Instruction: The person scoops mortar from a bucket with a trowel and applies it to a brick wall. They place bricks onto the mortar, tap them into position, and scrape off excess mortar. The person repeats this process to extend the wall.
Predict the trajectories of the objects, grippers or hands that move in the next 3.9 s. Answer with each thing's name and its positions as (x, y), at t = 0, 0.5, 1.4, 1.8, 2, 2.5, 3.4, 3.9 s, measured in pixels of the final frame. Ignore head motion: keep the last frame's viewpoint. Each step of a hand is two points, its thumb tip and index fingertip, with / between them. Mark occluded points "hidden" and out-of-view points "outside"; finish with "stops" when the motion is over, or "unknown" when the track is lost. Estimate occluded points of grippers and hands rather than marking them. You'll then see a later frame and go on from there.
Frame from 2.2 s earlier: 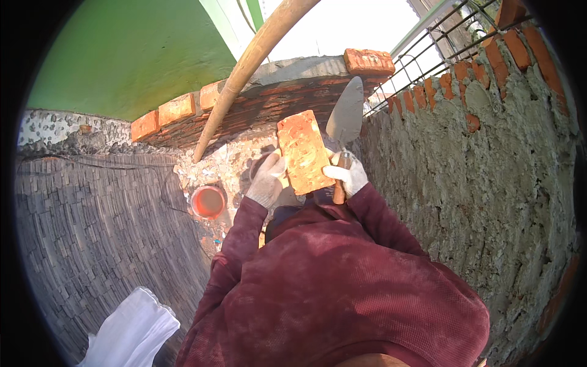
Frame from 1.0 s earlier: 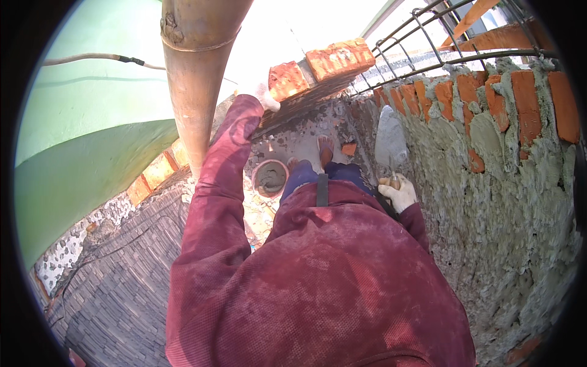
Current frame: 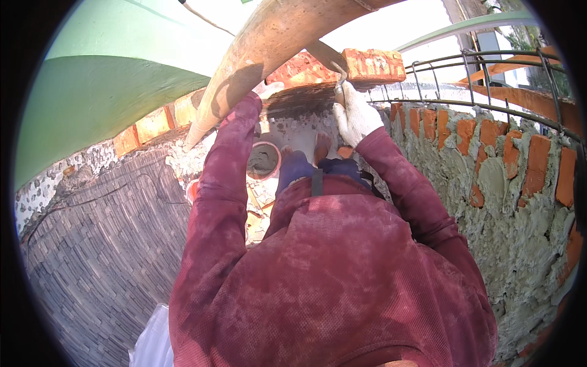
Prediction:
steel trowel with wooden handle: (332, 62) (320, 71) (326, 63) (318, 70) (317, 74) (327, 66) (333, 91) (294, 98)
left hand: (283, 89)/(268, 65) (288, 90)/(273, 68) (284, 91)/(271, 67) (302, 112)/(301, 77) (298, 112)/(300, 77) (278, 99)/(288, 77) (276, 195)/(270, 187) (267, 197)/(261, 189)
right hand: (337, 107)/(343, 89) (326, 107)/(330, 90) (329, 96)/(337, 79) (328, 102)/(333, 91) (327, 102)/(331, 92) (342, 99)/(347, 88) (355, 108)/(355, 99) (320, 115)/(320, 106)

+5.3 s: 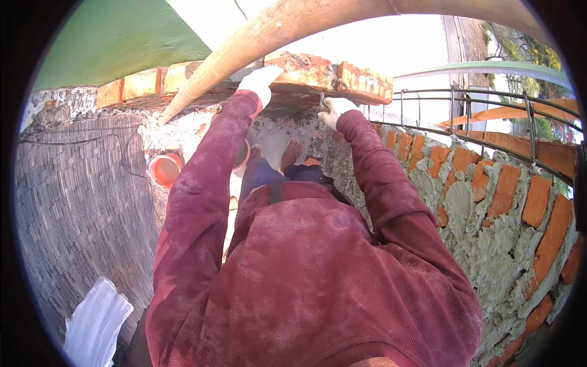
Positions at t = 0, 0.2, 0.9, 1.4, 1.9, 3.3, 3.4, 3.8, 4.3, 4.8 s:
steel trowel with wooden handle: (314, 95) (358, 110) (295, 48) (282, 127) (228, 146) (248, 155) (246, 155) (242, 165) (256, 101) (185, 89)
pink mortar bucket: (240, 154) (240, 154) (240, 154) (240, 154) (240, 154) (244, 152) (240, 154) (226, 174) (208, 192) (201, 224)
left hand: (264, 83)/(277, 71) (269, 91)/(283, 75) (301, 103)/(308, 74) (264, 199)/(255, 193) (244, 195)/(224, 195) (224, 163)/(229, 163) (222, 168)/(229, 168) (201, 190)/(211, 195) (182, 218)/(193, 211) (189, 258)/(192, 249)
right hand: (320, 115)/(325, 107) (366, 138)/(372, 130) (317, 58)/(318, 46) (307, 151)/(311, 139) (237, 144)/(239, 140) (258, 164)/(261, 163) (260, 165)/(262, 164) (263, 181)/(265, 178) (277, 122)/(282, 119) (220, 80)/(222, 75)

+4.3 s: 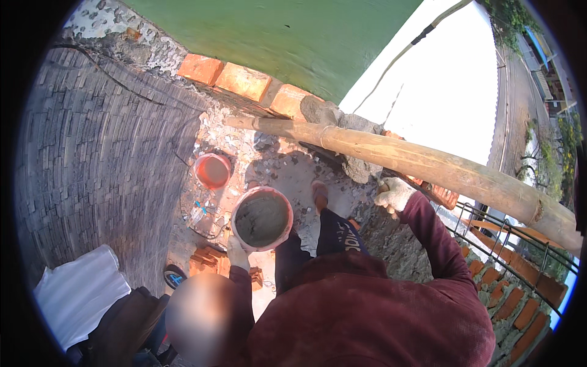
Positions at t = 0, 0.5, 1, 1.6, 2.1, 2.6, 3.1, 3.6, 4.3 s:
steel trowel with wooden handle: (365, 171) (296, 116) (306, 120) (304, 112) (325, 132) (337, 129) (334, 145) (312, 109) (306, 104)
pink mortar bucket: (262, 218) (239, 243) (239, 240) (249, 230) (251, 231) (249, 222) (255, 218) stops
left hand: (229, 234)/(241, 231) (216, 271)/(220, 262) (210, 266)/(216, 258) (216, 255)/(221, 247) (219, 255)/(223, 247) (212, 244)/(217, 240) (217, 238)/(223, 232) (216, 240)/(223, 234) (221, 243)/(226, 239)
right hand: (377, 200)/(380, 199) (335, 128)/(337, 124) (344, 134)/(347, 136) (333, 132)/(331, 127) (355, 154)/(355, 158) (358, 157)/(357, 157) (351, 166)/(355, 172) (322, 121)/(329, 125) (322, 98)/(324, 114)

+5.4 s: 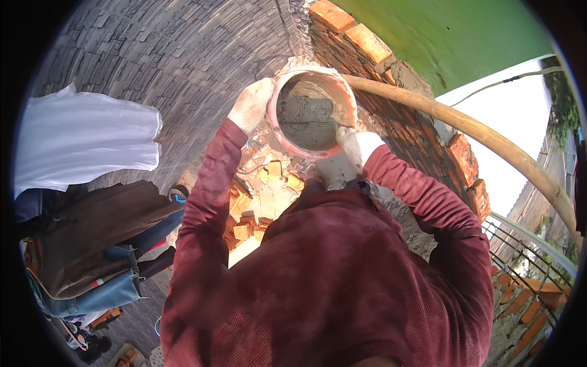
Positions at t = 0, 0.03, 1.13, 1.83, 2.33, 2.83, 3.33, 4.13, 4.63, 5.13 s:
steel trowel with wooden handle: (316, 123) (315, 127) (297, 133) (406, 79) (400, 73) (403, 66) (418, 59) (403, 73) (343, 145) (402, 182)
pink mortar bucket: (312, 112) (308, 114) (291, 112) (290, 99) (279, 124) (286, 119) (284, 128) (287, 135) (341, 136) (376, 162)
left hand: (271, 83)/(278, 91) (268, 85)/(275, 93) (247, 94)/(257, 102) (250, 102)/(259, 105) (240, 128)/(248, 131) (245, 126)/(254, 127) (249, 136)/(257, 137) (249, 132)/(259, 132) (306, 99)/(314, 98) (338, 138)/(341, 135)
right hand: (347, 141)/(347, 138) (348, 145)/(348, 140) (319, 165)/(312, 164) (418, 86)/(421, 72) (407, 81)/(403, 88) (408, 75)/(413, 86) (432, 71)/(440, 79) (431, 106)/(433, 103) (363, 162)/(365, 161) (415, 207)/(411, 207)

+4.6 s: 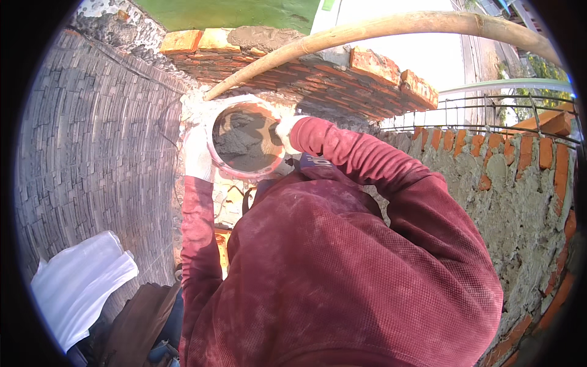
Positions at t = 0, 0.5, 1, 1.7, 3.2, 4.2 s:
steel trowel with wooden handle: (257, 142) (326, 133) (351, 60) (284, 55) (333, 120) (303, 148)
pink mortar bucket: (246, 138) (296, 133) (283, 149) (270, 178) (286, 151) (277, 155)
left hand: (196, 132)/(203, 126) (248, 140)/(250, 135) (255, 173)/(253, 171) (242, 210)/(248, 205) (269, 162)/(272, 165) (221, 253)/(228, 248)
right hand: (283, 143)/(285, 140) (355, 144)/(353, 147) (370, 64)/(366, 67) (307, 59)/(301, 56) (350, 140)/(351, 136) (319, 156)/(320, 153)

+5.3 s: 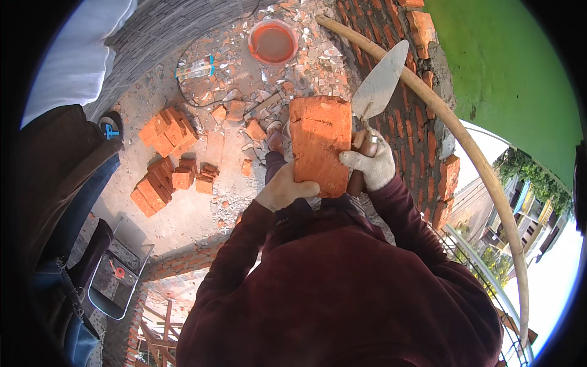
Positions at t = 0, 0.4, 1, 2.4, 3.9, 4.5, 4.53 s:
steel trowel with wooden handle: (374, 95) (489, 124) (405, 198) (505, 171) (512, 229) (503, 240) (503, 240)
red clay brick: (321, 145) (403, 155) (483, 116) (492, 145) (485, 198) (467, 226) (467, 226)
left hand: (315, 185)/(321, 162) (361, 113)/(405, 121) (458, 120)/(503, 103) (482, 132)/(503, 143) (428, 94)/(420, 96) (430, 98)/(421, 101) (431, 98)/(422, 101)
right hand: (344, 157)/(352, 141) (435, 177)/(436, 159) (380, 215)/(383, 213) (486, 162)/(487, 157) (490, 226)/(494, 226) (472, 241)/(476, 243) (472, 241)/(476, 243)

